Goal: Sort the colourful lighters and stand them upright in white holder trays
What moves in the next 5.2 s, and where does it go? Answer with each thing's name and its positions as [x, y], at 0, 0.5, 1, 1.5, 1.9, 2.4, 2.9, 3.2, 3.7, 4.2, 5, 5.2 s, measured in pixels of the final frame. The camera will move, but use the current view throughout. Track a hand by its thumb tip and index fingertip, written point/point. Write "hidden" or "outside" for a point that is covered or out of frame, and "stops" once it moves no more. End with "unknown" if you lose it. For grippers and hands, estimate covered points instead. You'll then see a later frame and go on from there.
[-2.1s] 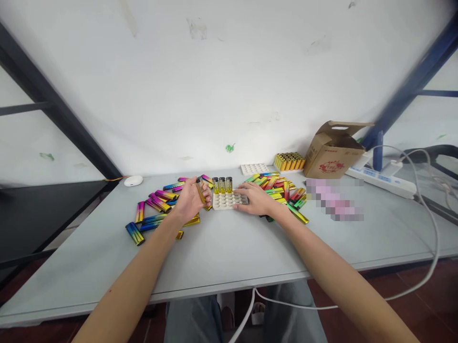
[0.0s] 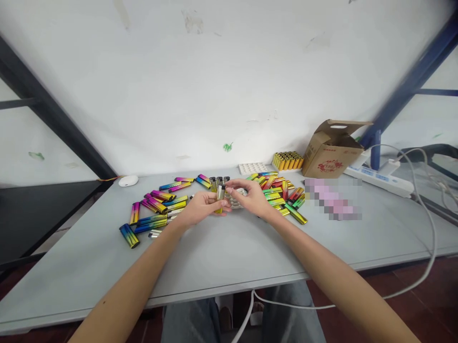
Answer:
gold and silver lighter: [220, 198] [238, 177] [234, 186] stops
gold and silver lighter: [202, 203] [202, 203] [202, 203] [202, 203] [202, 200] [201, 195] [200, 188] [191, 186] [196, 190] [197, 192] [207, 193] [209, 193]
left hand: [230, 204]/[232, 204] [207, 183]/[210, 183] [195, 201]/[197, 193] [195, 200]/[200, 198] [197, 195]/[197, 194] [206, 190]/[205, 183] [206, 184]/[204, 186] [193, 172]/[195, 178] [193, 176]/[198, 190] [197, 181]/[201, 189] [206, 181]/[212, 189] [213, 185]/[215, 189]
right hand: [228, 190]/[225, 186] [246, 170]/[247, 169] [240, 181]/[239, 178] [237, 183]/[235, 177] [242, 182]/[239, 177] [241, 187]/[237, 187] [238, 191]/[238, 188] [235, 195]/[237, 187] [231, 210]/[231, 187] [231, 209]/[231, 186] [231, 209]/[233, 189] [232, 198]/[237, 184]

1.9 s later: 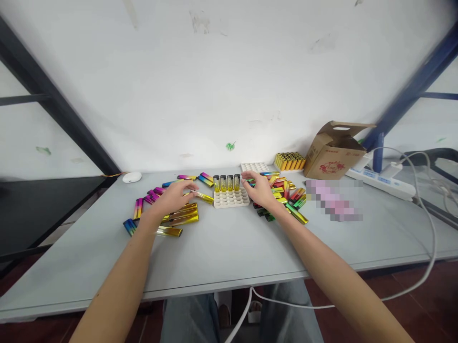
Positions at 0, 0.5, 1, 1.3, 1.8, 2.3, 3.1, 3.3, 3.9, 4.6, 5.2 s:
gold and silver lighter: [205, 197] [204, 192] [203, 186] [194, 184] [198, 187] [199, 189] [209, 190] [212, 191] [224, 196] [240, 182] [239, 184]
left hand: [199, 192]/[199, 191] [208, 188]/[207, 181] [209, 182]/[206, 185] [196, 170]/[198, 176] [196, 174]/[200, 187] [199, 179]/[203, 187] [208, 179]/[214, 187] [215, 183]/[217, 187] [231, 199]/[234, 200] [202, 187]/[202, 187] [196, 205]/[195, 206]
right hand: [243, 181]/[240, 177] [242, 186]/[239, 186] [240, 190]/[239, 187] [237, 194]/[238, 186] [232, 208]/[233, 186] [232, 208]/[232, 185] [232, 208]/[235, 188] [234, 197]/[238, 183] [230, 188]/[227, 184] [244, 176]/[245, 172] [241, 186]/[240, 175]

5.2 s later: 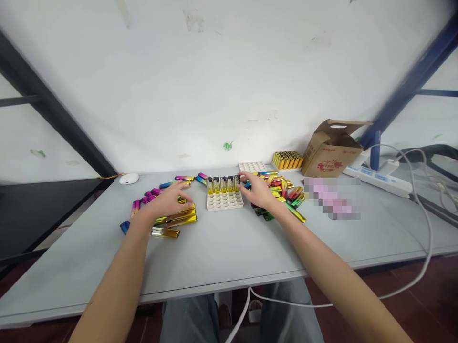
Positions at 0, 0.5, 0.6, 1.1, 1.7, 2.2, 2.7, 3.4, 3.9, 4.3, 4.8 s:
gold and silver lighter: [187, 207] [187, 207] [188, 204] [193, 190] [194, 180] [222, 185] [219, 200] [202, 188] [204, 191] [205, 191] [200, 183]
left hand: [194, 206]/[193, 207] [197, 206]/[193, 209] [198, 204]/[195, 206] [195, 182]/[196, 179] [186, 181]/[187, 176] [212, 186]/[215, 180] [223, 196]/[228, 204] [197, 173]/[213, 185] [203, 181]/[205, 189] [203, 179]/[208, 190] [205, 177]/[204, 180]
right hand: [239, 186]/[237, 175] [234, 209]/[236, 187] [234, 208]/[237, 186] [236, 207]/[239, 184] [235, 203]/[240, 178] [231, 186]/[230, 178] [229, 195]/[223, 177] [239, 181]/[235, 181] stops

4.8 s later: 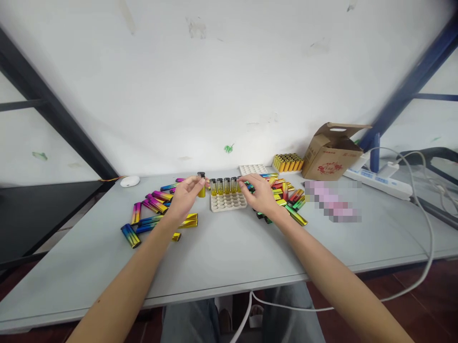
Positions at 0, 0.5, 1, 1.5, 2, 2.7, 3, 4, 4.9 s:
gold and silver lighter: [202, 186] [204, 190] [213, 189] stops
gold and silver lighter: [190, 217] [190, 217] [190, 217] [190, 217] [190, 217] [192, 214] [196, 198] [197, 197] [196, 191]
left hand: [206, 179]/[206, 183] [213, 192]/[211, 187] [217, 194]/[210, 187] [212, 190]/[209, 177] [203, 187]/[204, 174] [201, 214]/[197, 212] [203, 199]/[200, 196] [195, 202]/[201, 198] [199, 177]/[206, 185]
right hand: [242, 184]/[237, 184] [242, 185]/[237, 185] [242, 184]/[237, 182] [242, 185]/[236, 184] [241, 186]/[236, 184] [239, 189]/[240, 170] [234, 199]/[236, 174] [235, 197]/[238, 172] [234, 205]/[242, 185]

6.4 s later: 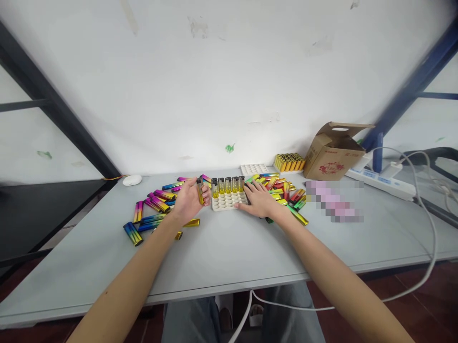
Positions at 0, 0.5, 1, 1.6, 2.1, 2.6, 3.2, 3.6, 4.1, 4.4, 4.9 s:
gold and silver lighter: [200, 192] [223, 195] [249, 184] [255, 184] [250, 186] [248, 186] [249, 187] [246, 187] [235, 190] [223, 189] [224, 188]
left hand: [198, 178]/[202, 191] [229, 200]/[232, 200] [228, 199]/[234, 201] [227, 197]/[232, 203] [226, 196]/[231, 202] [228, 199]/[232, 203] [226, 198]/[230, 201] [199, 178]/[201, 187] [189, 178]/[190, 186] [190, 179]/[192, 186] [188, 180]/[195, 184]
right hand: [235, 205]/[242, 186] [234, 188]/[225, 184] [255, 166]/[245, 175] [253, 172]/[256, 186] [249, 174]/[251, 189] [245, 179]/[248, 190] [245, 178]/[248, 190] [251, 173]/[241, 183] [234, 182]/[229, 186] [226, 191]/[223, 186] [226, 190]/[221, 185]

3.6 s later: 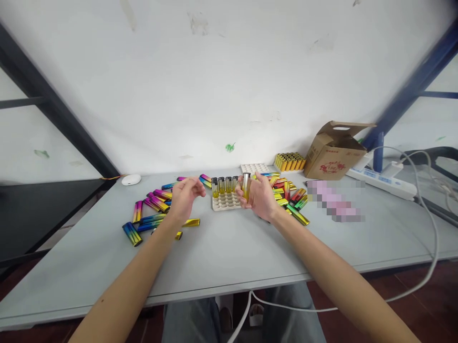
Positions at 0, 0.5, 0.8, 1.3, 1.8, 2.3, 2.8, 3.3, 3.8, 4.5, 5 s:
gold and silver lighter: [246, 187] [235, 190] [223, 189] stops
gold and silver lighter: hidden hidden hidden hidden hidden hidden [186, 202] [186, 200] [193, 204] stops
left hand: [199, 178]/[201, 187] [189, 177]/[190, 185] [190, 178]/[192, 186] [188, 180]/[195, 184] [196, 184]/[200, 188] [206, 190]/[206, 189] [192, 186]/[196, 184] [188, 203]/[192, 194] [202, 189]/[202, 186] [196, 189]/[196, 186] [205, 201]/[202, 197]
right hand: [252, 172]/[242, 183] [235, 182]/[230, 186] [226, 190]/[224, 186] [226, 190]/[222, 185] [224, 189]/[220, 182] [264, 172]/[259, 172] [258, 180]/[254, 179] [257, 182]/[253, 183] [258, 179]/[254, 180] [241, 198]/[235, 197] [242, 196]/[235, 195]

